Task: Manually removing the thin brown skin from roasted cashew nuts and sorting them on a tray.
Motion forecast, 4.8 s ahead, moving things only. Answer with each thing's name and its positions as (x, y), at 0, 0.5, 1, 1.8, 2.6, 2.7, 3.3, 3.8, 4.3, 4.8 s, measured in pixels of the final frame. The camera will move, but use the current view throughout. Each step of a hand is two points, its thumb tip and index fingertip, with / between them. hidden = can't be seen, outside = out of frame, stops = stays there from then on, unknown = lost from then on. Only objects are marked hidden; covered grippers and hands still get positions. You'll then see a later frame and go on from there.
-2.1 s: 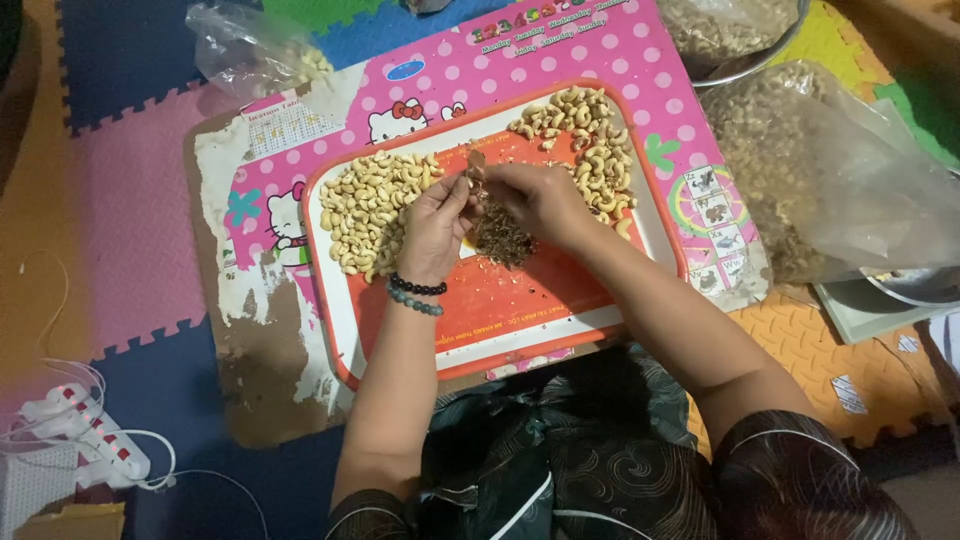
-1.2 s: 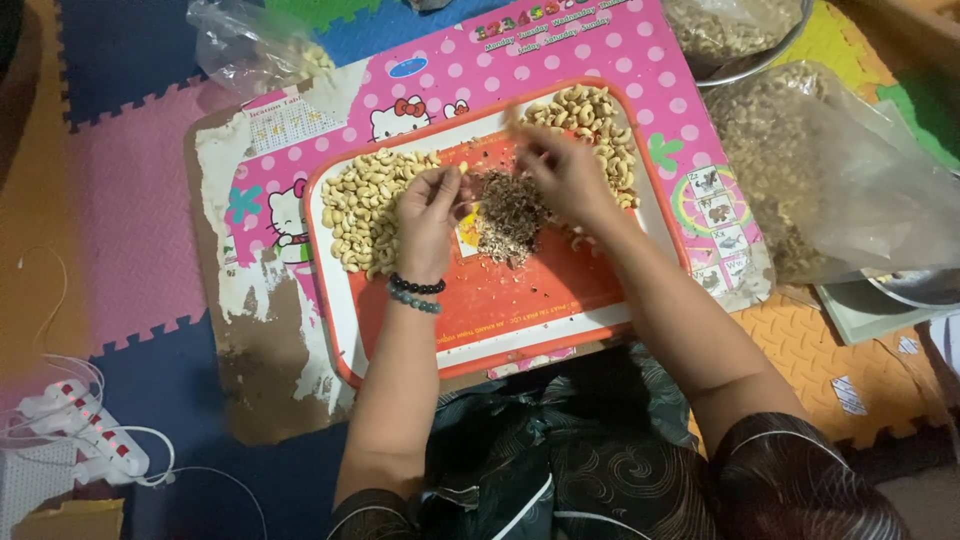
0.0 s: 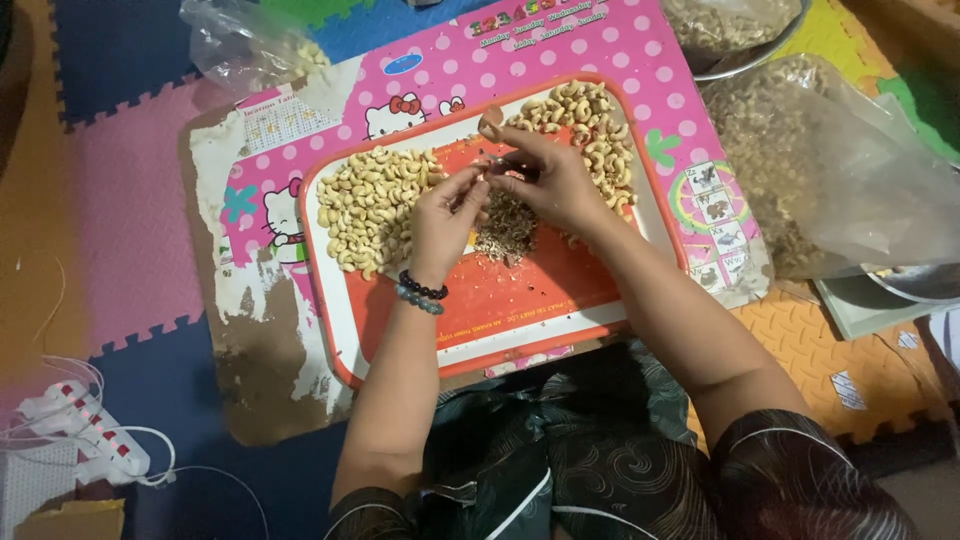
small dark-handled peeling knife: (507, 166) (496, 172) (554, 172) (634, 171) (499, 169) stops
cashew nut: (482, 175) (462, 171) (451, 167) hidden hidden hidden hidden hidden hidden hidden
left hand: (482, 186)/(481, 168) (463, 177)/(456, 164) (447, 172)/(457, 167) (425, 181)/(411, 162) (469, 186)/(473, 176) (472, 186)/(474, 172) (449, 175)/(455, 155) (459, 181)/(459, 166) (462, 179)/(458, 162) (473, 182)/(459, 171)
right hand: (486, 187)/(487, 129) (486, 184)/(479, 158) (499, 155)/(489, 145) (557, 131)/(547, 76) (488, 185)/(474, 135) (486, 184)/(472, 132) (484, 185)/(469, 158) (486, 183)/(469, 170) (480, 181)/(471, 163) (489, 186)/(471, 171)

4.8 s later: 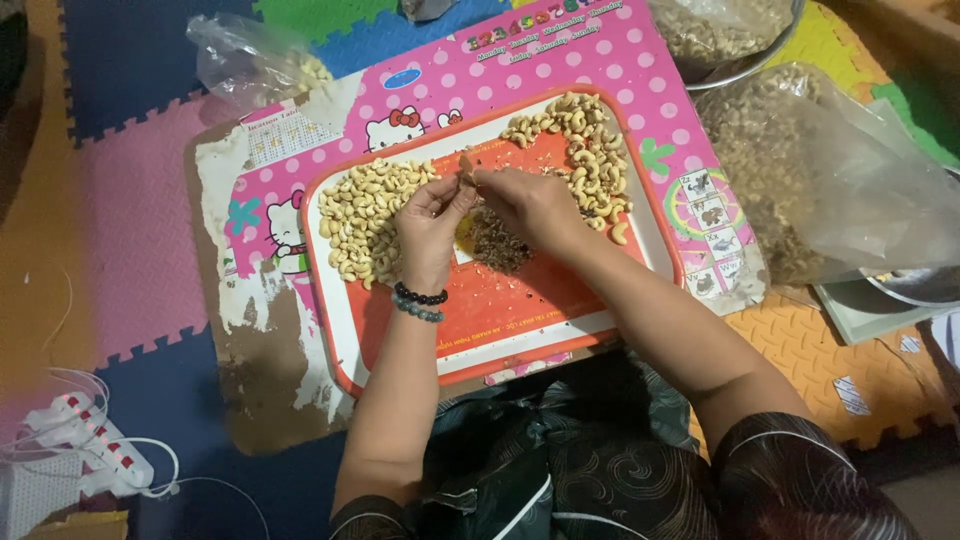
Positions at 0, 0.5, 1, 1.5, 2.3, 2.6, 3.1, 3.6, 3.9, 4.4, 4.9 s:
small dark-handled peeling knife: (496, 178) (499, 176) (591, 117) (632, 177) (484, 175) (493, 177) (491, 179) (487, 182) (488, 182) (490, 182) hidden
left hand: (474, 188)/(460, 178) (470, 188)/(454, 173) (425, 189)/(410, 162) (457, 190)/(451, 169) (463, 192)/(464, 180) (442, 181)/(442, 161) (462, 191)/(460, 169) (463, 192)/(465, 176) (466, 191)/(466, 179) (468, 190)/(466, 174) (466, 187)/(461, 171)
right hand: (489, 192)/(471, 178) (488, 183)/(478, 167) (579, 123)/(585, 76) (546, 147)/(548, 101) (477, 192)/(461, 145) (483, 189)/(474, 162) (481, 193)/(472, 166) (481, 197)/(472, 171) (487, 195)/(473, 173) (483, 196)/(467, 173) (495, 176)/(487, 155)

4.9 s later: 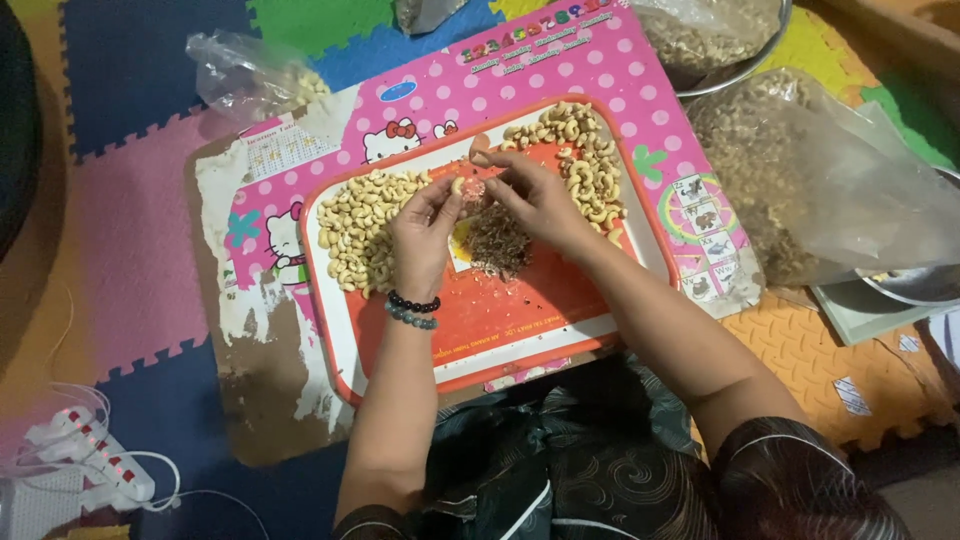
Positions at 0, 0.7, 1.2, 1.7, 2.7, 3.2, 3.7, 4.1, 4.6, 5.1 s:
small dark-handled peeling knife: hidden hidden (486, 185) (482, 187) (617, 173) (485, 184) (516, 155) (526, 156) (488, 186) (489, 184)
cashew nut: hidden hidden hidden hidden hidden (459, 192) (429, 174) hidden hidden hidden
left hand: (458, 193)/(452, 176) (457, 198)/(458, 186) (453, 194)/(458, 181) (459, 199)/(450, 179) (402, 186)/(403, 179) (459, 199)/(463, 184) (431, 191)/(429, 171) (486, 232)/(480, 212) (442, 187)/(445, 183) (450, 191)/(445, 173)
right hand: (486, 181)/(478, 160) (478, 197)/(467, 190) (472, 192)/(466, 173) (472, 200)/(462, 176) (538, 140)/(522, 102) (458, 205)/(455, 157) (509, 163)/(501, 120) (513, 164)/(512, 122) (471, 197)/(460, 169) (473, 196)/(465, 173)

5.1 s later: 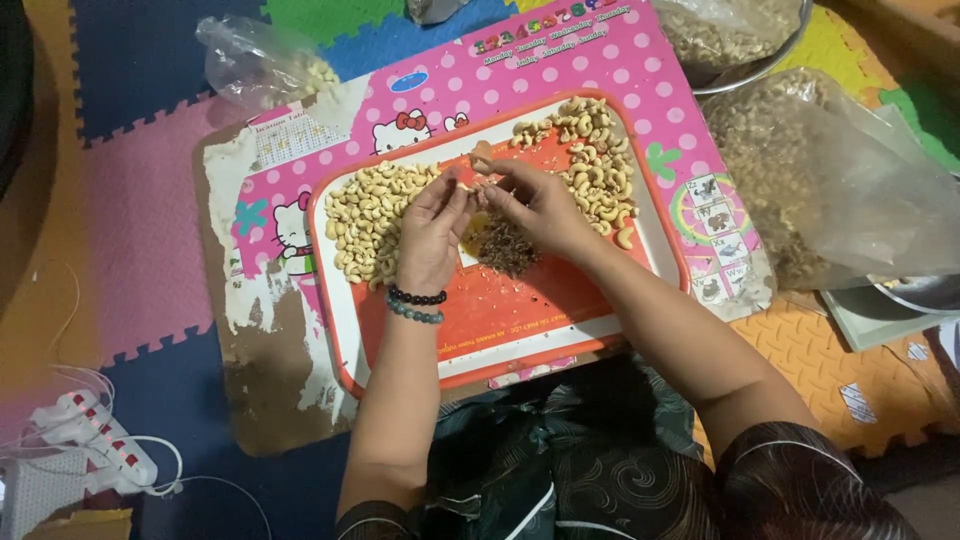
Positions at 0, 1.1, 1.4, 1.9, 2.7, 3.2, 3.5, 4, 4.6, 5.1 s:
small dark-handled peeling knife: (501, 181) hidden hidden hidden hidden (619, 177) (503, 182) (513, 169) (495, 185) (495, 185)
cashew nut: hidden hidden hidden hidden hidden hidden (481, 186) (463, 187) stops
left hand: (462, 188)/(457, 169) (471, 188)/(465, 181) (477, 193)/(468, 183) (472, 190)/(467, 180) (450, 190)/(443, 181) (465, 196)/(460, 183) (480, 199)/(475, 183) (456, 190)/(462, 184) (456, 188)/(461, 176) (467, 193)/(465, 175)
right hand: (485, 193)/(477, 170) (491, 200)/(479, 186) (500, 188)/(486, 173) (490, 190)/(482, 178) (578, 126)/(588, 81) (527, 153)/(515, 126) (489, 189)/(482, 145) (491, 181)/(496, 140) (486, 196)/(476, 173) (487, 199)/(475, 174)

